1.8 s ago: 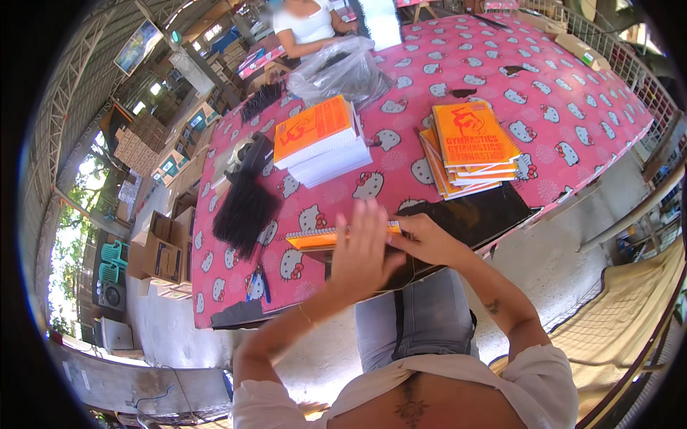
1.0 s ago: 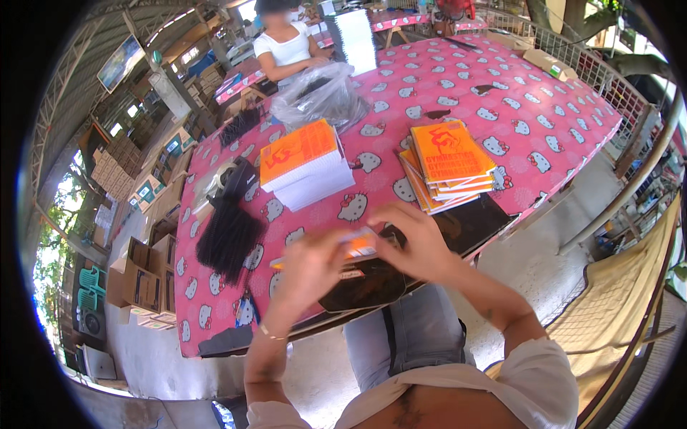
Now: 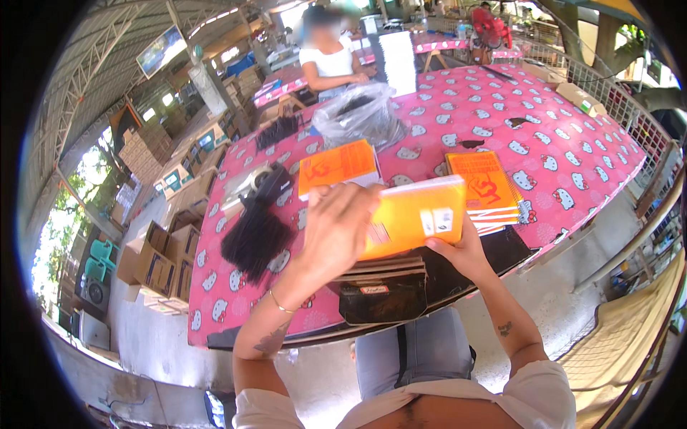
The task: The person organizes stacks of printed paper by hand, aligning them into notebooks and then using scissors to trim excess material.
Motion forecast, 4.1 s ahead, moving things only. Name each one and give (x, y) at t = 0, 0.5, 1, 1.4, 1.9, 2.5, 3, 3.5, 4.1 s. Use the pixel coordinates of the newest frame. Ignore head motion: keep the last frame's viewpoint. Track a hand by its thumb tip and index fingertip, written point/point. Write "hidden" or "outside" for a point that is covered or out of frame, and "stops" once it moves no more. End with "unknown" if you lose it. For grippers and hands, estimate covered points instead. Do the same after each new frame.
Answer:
orange notebook: (406, 219) (389, 262) (389, 267) (382, 269) (386, 262) (386, 262) (385, 264) (392, 261) (382, 269)
black spiral binding coil: hidden hidden hidden hidden (317, 273) (319, 269) (321, 270) (328, 267) (335, 269)
left hand: (369, 206)/(379, 193) (362, 262)/(372, 243) (289, 251)/(283, 243) (282, 252)/(280, 251) (324, 280)/(322, 268) (331, 271)/(324, 259) (338, 269)/(334, 259) (359, 258)/(322, 228) (384, 299)/(363, 261)
right hand: (429, 240)/(437, 206) (398, 281)/(401, 251) (410, 273)/(418, 239) (390, 269)/(405, 224) (348, 268)/(345, 262) (349, 270)/(349, 266) (366, 267)/(360, 257) (377, 270)/(367, 257) (395, 265)/(382, 257)

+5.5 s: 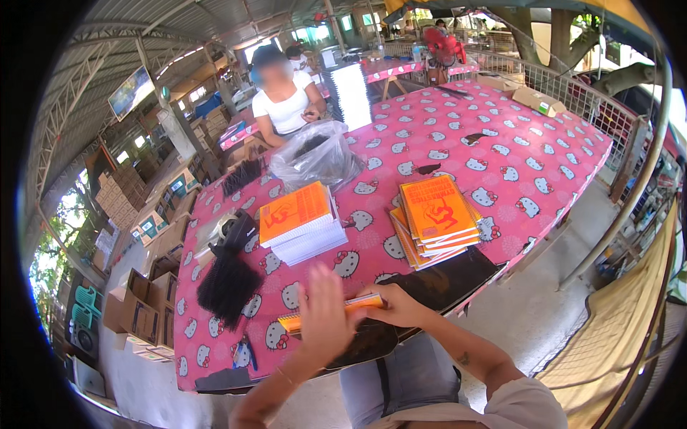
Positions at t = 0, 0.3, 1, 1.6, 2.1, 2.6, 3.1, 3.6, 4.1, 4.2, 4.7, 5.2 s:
orange notebook: (333, 313) (323, 315) (317, 317) (314, 322) (421, 188) (427, 205) stops
orange notebook: (294, 211) (294, 211) (294, 211) (294, 211) (289, 210) (344, 290) (335, 317) (357, 298) (343, 300) stops
black spiral binding coil: hidden hidden hidden hidden hidden hidden hidden hidden hidden (230, 280) (285, 321) (285, 321)
left hand: (368, 323)/(340, 286) (369, 321)/(337, 285) (356, 307)/(343, 286) (346, 313)/(342, 306) (287, 234)/(287, 229) (314, 283)/(320, 273) (311, 324)/(304, 307) (257, 297)/(251, 289) (256, 287)/(256, 282) (242, 268)/(241, 264) (293, 323)/(290, 314) (291, 318)/(288, 313)
right hand: (361, 312)/(354, 298) (360, 315)/(351, 302) (361, 314)/(357, 304) (350, 312)/(359, 300) (440, 228)/(428, 204) (375, 306)/(373, 293) (365, 322)/(367, 295) (380, 300)/(381, 279) (319, 318)/(309, 296) (315, 313)/(308, 299) (311, 310)/(309, 305) (310, 310)/(310, 306)

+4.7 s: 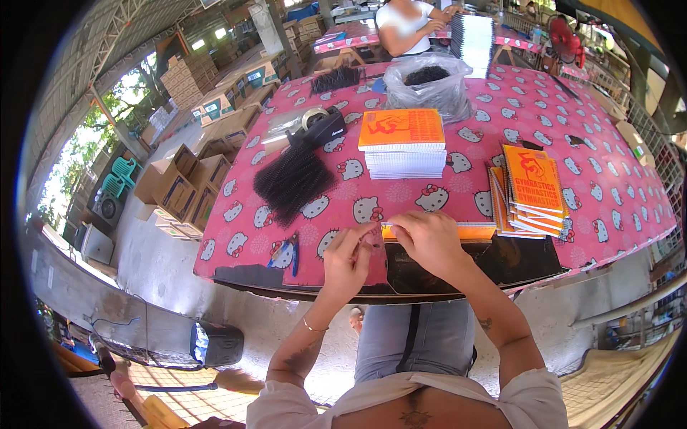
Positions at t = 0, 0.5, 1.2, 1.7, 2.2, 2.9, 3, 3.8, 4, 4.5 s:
orange notebook: (438, 232) (439, 232) (440, 233) (445, 231) (437, 236) (440, 239) (446, 238) (420, 238) stops
black spiral binding coil: (363, 232) (361, 232) (366, 226) (368, 226) (380, 230) (396, 237) (407, 236) (388, 231) (396, 231) (410, 230)
left hand: (371, 237)/(371, 226) (370, 231)/(368, 224) (385, 231)/(382, 218) (406, 246)/(372, 208) (421, 256)/(403, 210) (435, 284)/(432, 241) (441, 271)/(433, 226) (445, 231)/(430, 181) (447, 273)/(445, 227) (455, 273)/(456, 234)
right hand: (396, 230)/(396, 224) (396, 230)/(397, 225) (417, 241)/(416, 228) (415, 234)/(412, 226) (443, 241)/(431, 226) (463, 249)/(469, 203) (468, 251)/(472, 217) (448, 250)/(443, 239) (446, 250)/(443, 240) (448, 251)/(449, 241)

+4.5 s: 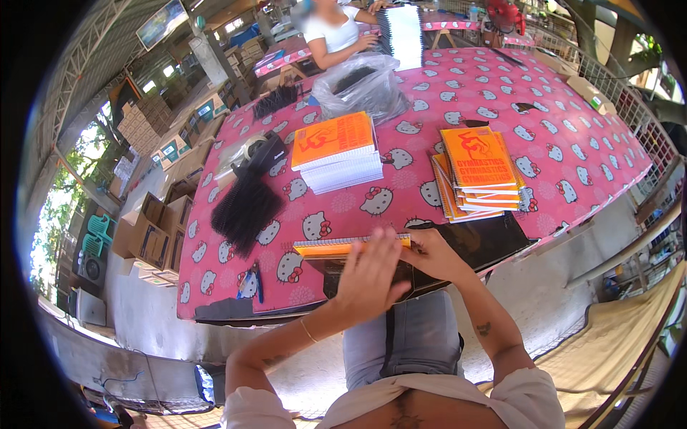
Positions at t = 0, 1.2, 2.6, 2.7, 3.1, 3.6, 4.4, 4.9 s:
orange notebook: (352, 248) (485, 145) (480, 159) stops
orange notebook: (333, 138) (334, 134) (396, 223) (395, 223) (374, 250) (399, 244) (382, 235) (386, 233)
black spiral binding coil: hidden hidden hidden hidden hidden hidden (289, 228) (310, 247)
left hand: (405, 274)/(395, 235) (334, 157)/(333, 150) (365, 233)/(372, 206) (373, 234)/(381, 210) (353, 262)/(351, 237) (266, 218)/(258, 214) (297, 223)/(293, 212) (321, 248)/(318, 240)
right hand: (396, 252)/(396, 242) (505, 158)/(515, 136) (423, 242)/(422, 229) (425, 245)/(425, 230) (403, 262)/(409, 229) (418, 256)/(430, 225) (347, 248)/(342, 229) (337, 238)/(338, 235)

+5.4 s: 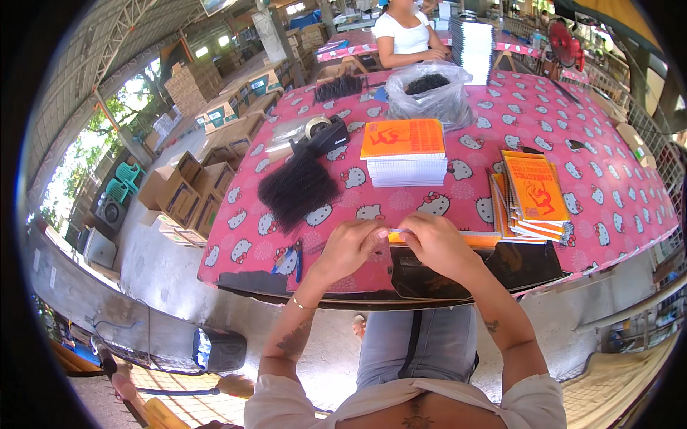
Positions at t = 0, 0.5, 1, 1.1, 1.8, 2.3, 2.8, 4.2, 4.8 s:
orange notebook: (444, 239) (444, 238) (444, 237) (443, 237) (439, 240) (436, 240) (424, 246) (412, 248) (443, 242)
black spiral binding coil: (370, 232) (378, 228) (381, 227) (381, 227) (392, 229) (401, 229) (403, 237) (418, 243) (448, 230)
left hand: (384, 236)/(383, 222) (396, 236)/(392, 223) (417, 260)/(394, 224) (416, 252)/(387, 214) (427, 264)/(417, 222) (432, 277)/(428, 232) (439, 288)/(433, 243) (457, 257)/(453, 227) (456, 233)/(458, 221)
right hand: (404, 236)/(401, 228) (424, 238)/(417, 229) (423, 238)/(416, 229) (423, 237)/(417, 228) (448, 243)/(441, 233) (458, 248)/(459, 210) (451, 249)/(451, 240) (464, 253)/(458, 244) (467, 255)/(467, 244)

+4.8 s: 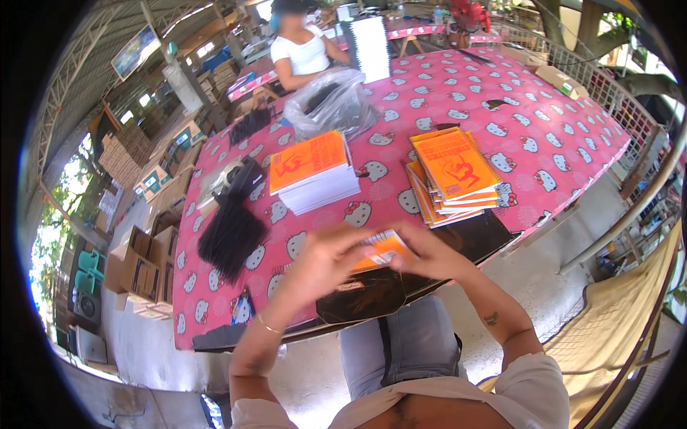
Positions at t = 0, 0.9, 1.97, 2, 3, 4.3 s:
orange notebook: (360, 254) (449, 159) stops
orange notebook: (308, 161) (373, 227) (345, 262) (345, 262) (358, 252) (357, 253)
left hand: (365, 243)/(364, 230) (344, 221)/(352, 201) (250, 241)/(244, 240) (251, 244)/(244, 241) (295, 279)/(292, 271) (320, 270)/(303, 250)
right hand: (386, 259)/(384, 248) (404, 246)/(403, 225) (365, 259)/(375, 214) (350, 266)/(353, 224) (313, 266)/(316, 261) (344, 261)/(335, 252)

